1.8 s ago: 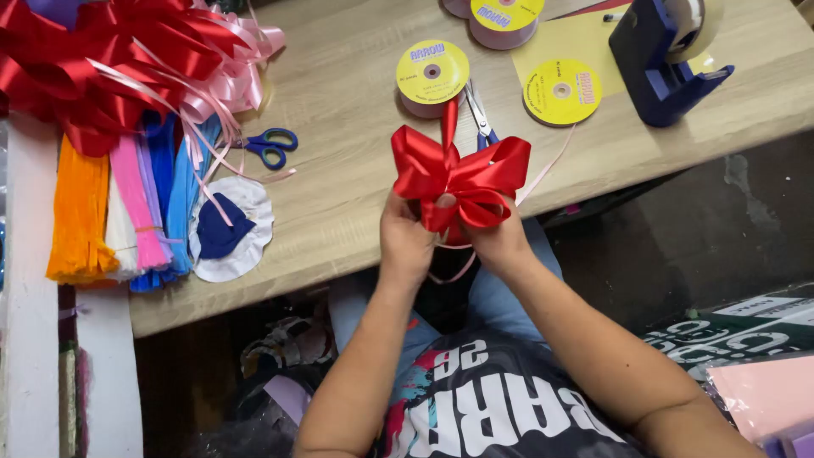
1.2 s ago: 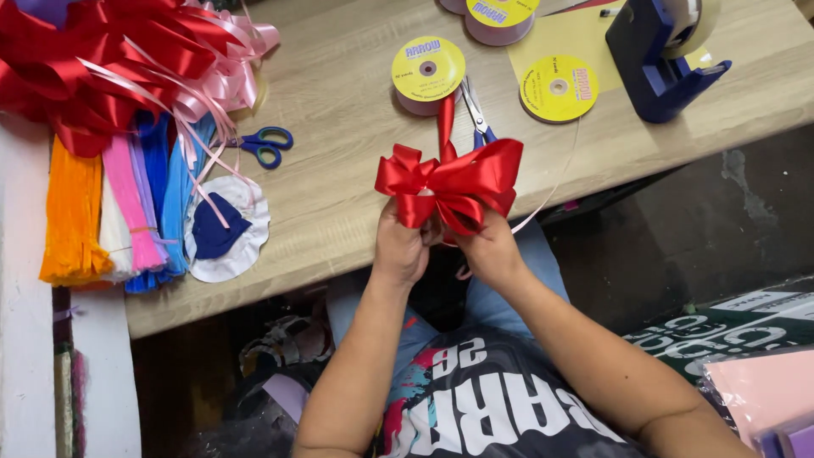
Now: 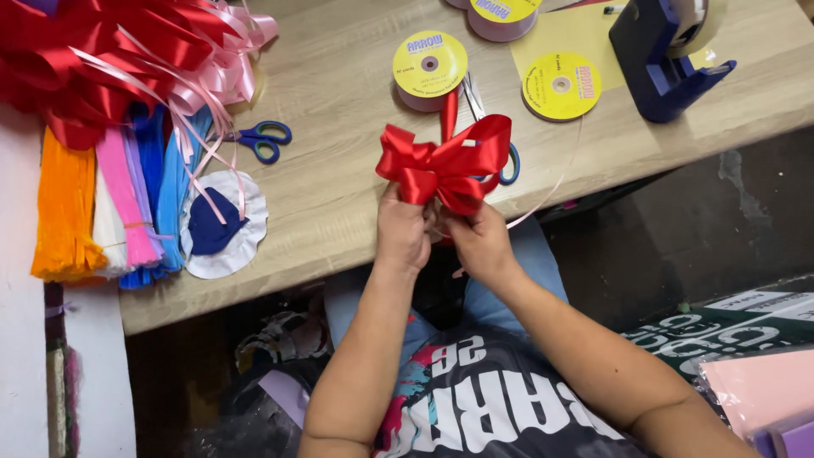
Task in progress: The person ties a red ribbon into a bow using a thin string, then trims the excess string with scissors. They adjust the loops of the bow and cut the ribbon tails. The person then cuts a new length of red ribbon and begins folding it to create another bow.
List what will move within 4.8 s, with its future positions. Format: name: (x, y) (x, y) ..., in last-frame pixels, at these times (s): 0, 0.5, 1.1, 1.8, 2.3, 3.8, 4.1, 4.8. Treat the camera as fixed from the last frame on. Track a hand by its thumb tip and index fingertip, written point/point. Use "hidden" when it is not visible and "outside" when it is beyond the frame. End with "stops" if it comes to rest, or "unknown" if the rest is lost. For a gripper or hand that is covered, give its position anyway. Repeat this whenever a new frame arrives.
red satin ribbon bow: (441, 163) (445, 180) (446, 164) (451, 156) (435, 165) (441, 145) (432, 148) (439, 153)
thin pink ribbon string: (445, 237) (451, 241) (455, 240) (455, 226) (461, 231) (478, 231) (472, 226) (446, 161)
left hand: (433, 178)/(425, 184) (448, 180)/(447, 198) (433, 173)/(429, 192) (448, 170)/(452, 187) (446, 180)/(442, 194) (451, 175)/(450, 169) (444, 169)/(440, 171) (420, 148)/(427, 162)
right hand: (443, 217)/(439, 205) (461, 213)/(453, 208) (460, 212)/(454, 206) (454, 205)/(448, 190) (471, 207)/(457, 199) (473, 154)/(464, 147) (470, 144)/(460, 144) (462, 157)/(454, 158)

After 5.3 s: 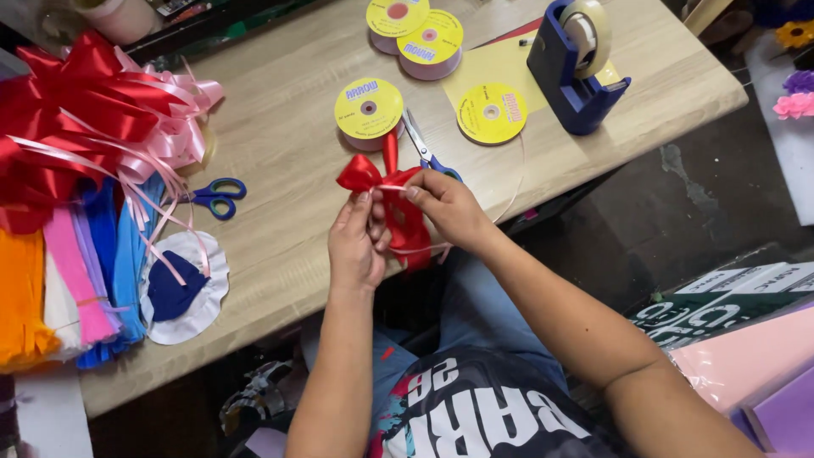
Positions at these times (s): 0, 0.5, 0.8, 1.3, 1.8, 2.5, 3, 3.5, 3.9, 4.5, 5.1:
red satin ribbon bow: (385, 191) (369, 171) (372, 166) (378, 169) (388, 156) (409, 149) (415, 162) (406, 140) (420, 136) (426, 137) (429, 136)
thin pink ribbon string: (392, 188) (390, 233) (395, 232) (410, 233) (408, 224) (406, 165) (416, 152) (408, 157) (423, 145) stops
left hand: (368, 191)/(377, 195) (374, 179)/(378, 178) (372, 175)/(381, 178) (388, 198)/(393, 194) (378, 195)/(379, 188) (396, 166)/(392, 163) (399, 161)/(394, 162) (387, 163)/(386, 163) (401, 152)/(395, 153) (386, 148)/(386, 156) (397, 146)/(394, 149)
right hand: (409, 188)/(401, 191) (394, 204)/(389, 195) (396, 211)/(390, 202) (401, 187)/(402, 179) (395, 173)/(387, 162) (419, 153)/(408, 146) (423, 147)/(415, 126) (429, 161)/(427, 147) (449, 154)/(445, 157) (474, 161)/(459, 151) (466, 165)/(446, 134)

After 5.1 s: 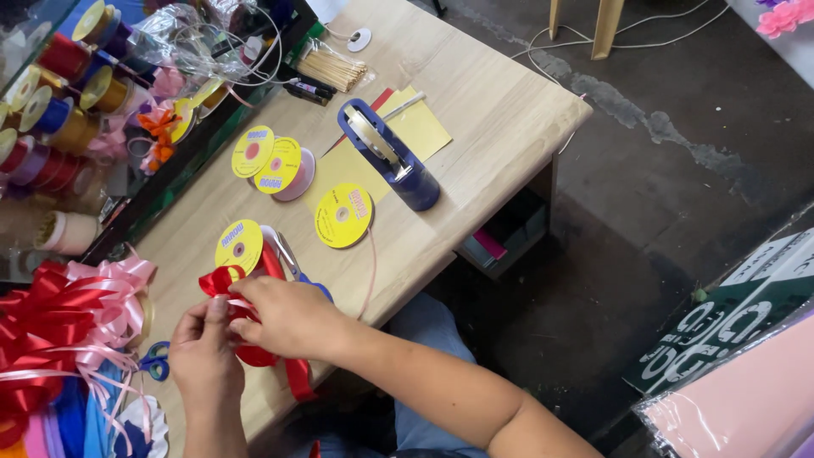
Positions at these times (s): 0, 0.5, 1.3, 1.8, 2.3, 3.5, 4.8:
red satin ribbon bow: (229, 290) (239, 301) (209, 292) (190, 309) (219, 336) (238, 330) (243, 327)
thin pink ribbon string: (229, 299) (222, 301) (215, 317) (197, 307) (213, 324) (225, 319) (242, 316)
left hand: (216, 302)/(219, 304) (212, 301)/(214, 304) (198, 307)/(198, 312) (191, 311)/(188, 311) (211, 334)/(203, 325) (193, 325)/(201, 320) (209, 302)/(208, 308)
right hand: (234, 324)/(235, 287) (232, 302)/(227, 295) (219, 327)/(227, 318) (203, 321)/(201, 314) (224, 317)/(220, 316) (260, 321)/(262, 318) (260, 310)/(265, 313)

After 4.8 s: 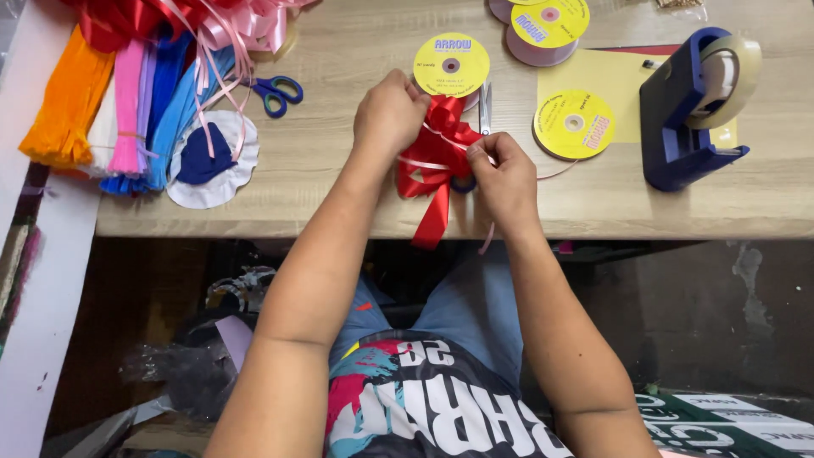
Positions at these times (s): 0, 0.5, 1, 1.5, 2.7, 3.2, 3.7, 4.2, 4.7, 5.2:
red satin ribbon bow: (436, 150) (439, 150) (452, 143) (458, 143) (445, 110) (435, 100) (438, 98) (455, 114) (434, 98) (378, 61)
thin pink ribbon string: (445, 139) (446, 143) (460, 138) (467, 146) (436, 123) (428, 125) (430, 116) (425, 121) (415, 124) (395, 120)
left hand: (423, 98)/(413, 101) (427, 90)/(419, 102) (435, 67)/(429, 79) (444, 67)/(447, 71) (426, 117)/(426, 131) (413, 111)/(416, 118) (418, 103)/(420, 107) (407, 107)/(417, 116) (405, 107)/(407, 103) (353, 66)/(365, 68)
right hand: (474, 150)/(474, 156) (477, 146)/(477, 152) (479, 156)/(478, 160) (482, 163)/(481, 166) (451, 129)/(440, 116) (448, 130)/(440, 116) (428, 134)/(420, 132) (428, 136)/(426, 142) (423, 140)/(416, 147) (425, 143)/(421, 152)

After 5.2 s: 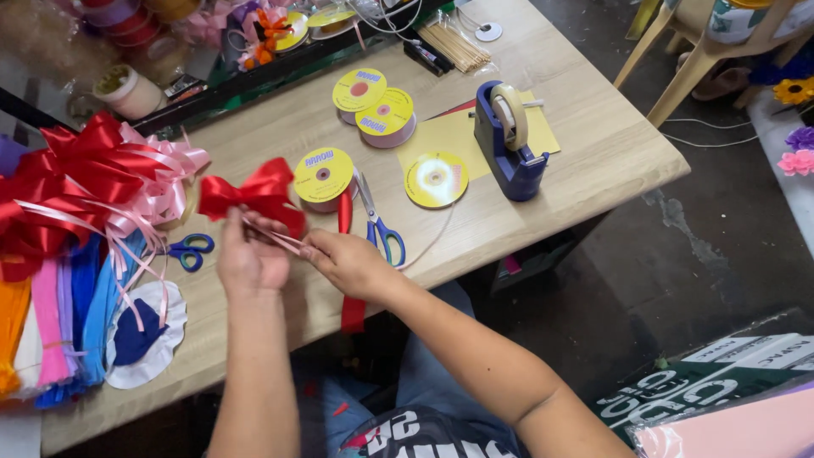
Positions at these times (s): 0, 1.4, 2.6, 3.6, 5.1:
red satin ribbon bow: (254, 197) (143, 163) (152, 167) (135, 142) (376, 392)
thin pink ribbon string: (280, 238) (253, 197) (225, 198) (203, 292) (324, 390)
large blue-handled scissors: (374, 218) (372, 216) (386, 232) (405, 229) (406, 221)
left hand: (234, 210)/(245, 207) (83, 140)/(95, 168) (91, 154)/(95, 172) (109, 160)/(99, 196) (352, 354)/(343, 368)
right hand: (302, 249)/(307, 255) (367, 251)/(399, 240) (402, 255)/(410, 268) (424, 247)/(437, 236) (369, 368)/(365, 350)

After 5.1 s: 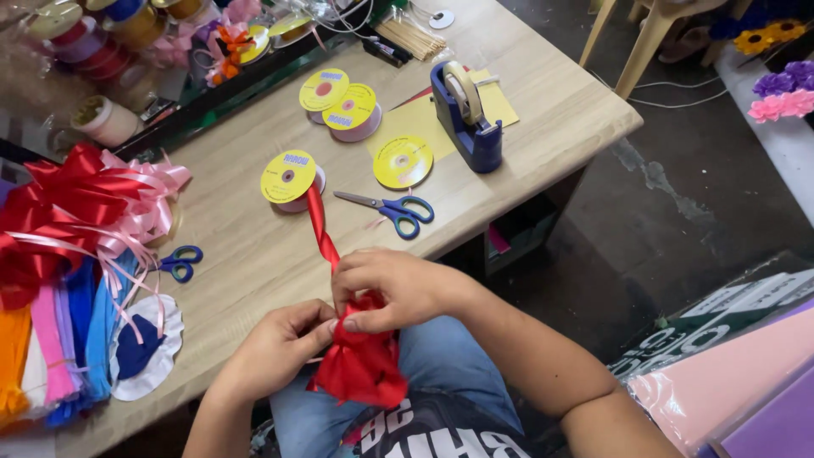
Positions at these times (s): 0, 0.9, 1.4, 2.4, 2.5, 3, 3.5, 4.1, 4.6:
red satin ribbon bow: (360, 354) (355, 366) (339, 340) (298, 295) (293, 299) (284, 316) (281, 320) (271, 308) (281, 315)
thin pink ribbon string: (313, 361) (299, 417) (368, 368) (262, 378) (254, 378) (246, 379) (249, 377) (252, 373) (264, 370)
left hand: (336, 325)/(330, 340) (331, 366)/(323, 357) (319, 328)/(317, 334) (291, 286)/(293, 274) (287, 293)/(290, 278) (279, 300)/(285, 288) (264, 298)/(277, 289) (250, 300)/(260, 290) (276, 303)/(278, 284)
right hand: (345, 326)/(341, 312) (341, 343)/(341, 333) (330, 298)/(334, 299) (308, 271)/(307, 256) (300, 275)/(305, 263) (266, 282)/(266, 278) (260, 285)/(276, 286) (283, 265)/(287, 263) (269, 264)/(284, 266)

